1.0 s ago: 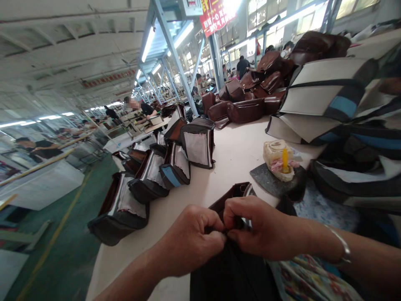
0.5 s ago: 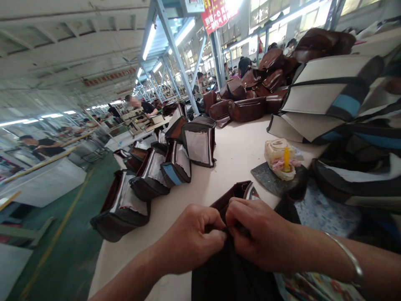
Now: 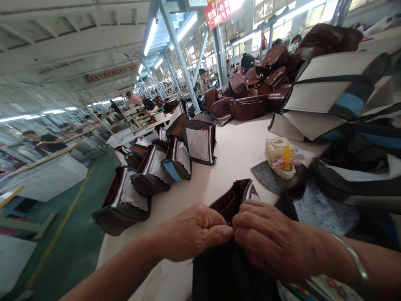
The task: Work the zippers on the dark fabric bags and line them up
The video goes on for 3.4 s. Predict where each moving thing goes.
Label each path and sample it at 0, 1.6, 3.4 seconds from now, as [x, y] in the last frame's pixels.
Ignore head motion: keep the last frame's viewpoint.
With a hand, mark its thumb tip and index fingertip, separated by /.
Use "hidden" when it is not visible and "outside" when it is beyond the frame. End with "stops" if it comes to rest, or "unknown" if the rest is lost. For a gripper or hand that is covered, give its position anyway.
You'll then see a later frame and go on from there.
dark fabric bag with grey lining: [229, 259] outside hidden
left hand: [235, 236]/[211, 243] [299, 196]/[286, 196] [186, 207]/[187, 203]
right hand: [247, 244]/[241, 252] [392, 216]/outside [193, 128]/[194, 124]

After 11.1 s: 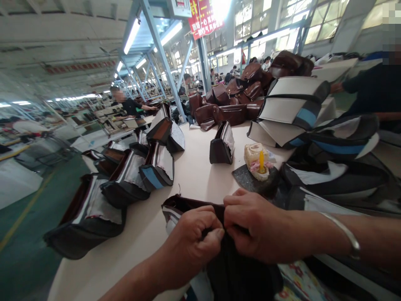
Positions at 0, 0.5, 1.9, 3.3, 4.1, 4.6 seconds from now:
dark fabric bag with blue stripe and pale lining: [222, 255] [197, 253] [188, 271] [193, 280] [195, 280] [200, 278]
left hand: [220, 232]/[216, 246] [186, 222]/[177, 243] [188, 255]/[183, 266] [201, 241]/[190, 267] [177, 280]/[177, 289] [180, 266]/[182, 278]
right hand: [234, 232]/[235, 238] [219, 243]/[220, 229] [199, 258]/[203, 247] [203, 255]/[220, 259] [207, 256]/[226, 258] [213, 263]/[230, 265]

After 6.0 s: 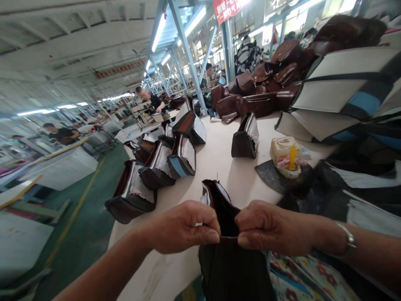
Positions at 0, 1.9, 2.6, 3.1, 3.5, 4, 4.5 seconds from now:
dark fabric bag with blue stripe and pale lining: [231, 251] [201, 205] [217, 200] [215, 210] [212, 223] [219, 239] [220, 240]
left hand: [224, 240]/[214, 246] [199, 137]/[204, 164] [210, 193]/[205, 204] unknown
right hand: [241, 254]/[266, 246] [246, 222]/[233, 202] [220, 206]/[208, 203] unknown

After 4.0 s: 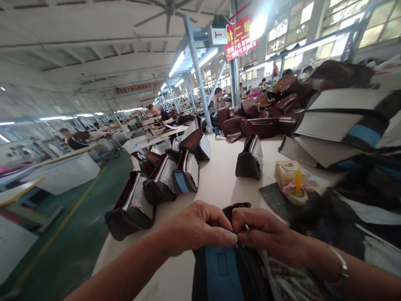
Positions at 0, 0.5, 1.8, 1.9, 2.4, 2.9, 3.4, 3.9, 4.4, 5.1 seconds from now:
dark fabric bag with blue stripe and pale lining: [229, 263] [231, 265] [230, 259] [230, 258] [229, 259] [228, 258] [233, 260] [243, 254] [240, 252] [249, 268]
left hand: [240, 246]/[231, 244] [236, 251]/[229, 246] [228, 240]/[226, 241] [228, 240]/[226, 242] [226, 237]/[222, 242] [226, 219]/[223, 241] [235, 245]/[224, 253] [219, 209]/[222, 232] [234, 248]/[226, 244] [248, 267]/[247, 267]
right hand: [238, 237]/[246, 242] [236, 229]/[243, 242] [236, 235]/[237, 236] [234, 236]/[234, 233] [241, 234]/[235, 234] [242, 237]/[238, 243] [244, 227]/[242, 239] [247, 222]/[260, 239] [253, 248]/[258, 240] [258, 271]/[267, 260]

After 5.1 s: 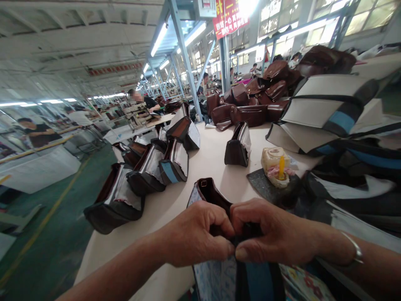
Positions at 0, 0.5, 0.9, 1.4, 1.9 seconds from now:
dark fabric bag with blue stripe and pale lining: [231, 255] [232, 253] [233, 254] [232, 255] [239, 253]
left hand: [230, 254]/[229, 254] [235, 245]/[227, 245] [226, 239]/[220, 246] [234, 228]/[223, 250] [237, 245]/[226, 257]
right hand: [239, 258]/[248, 245] [243, 242]/[251, 243] [243, 242]/[246, 239] [248, 243]/[242, 252] [246, 239]/[250, 249]

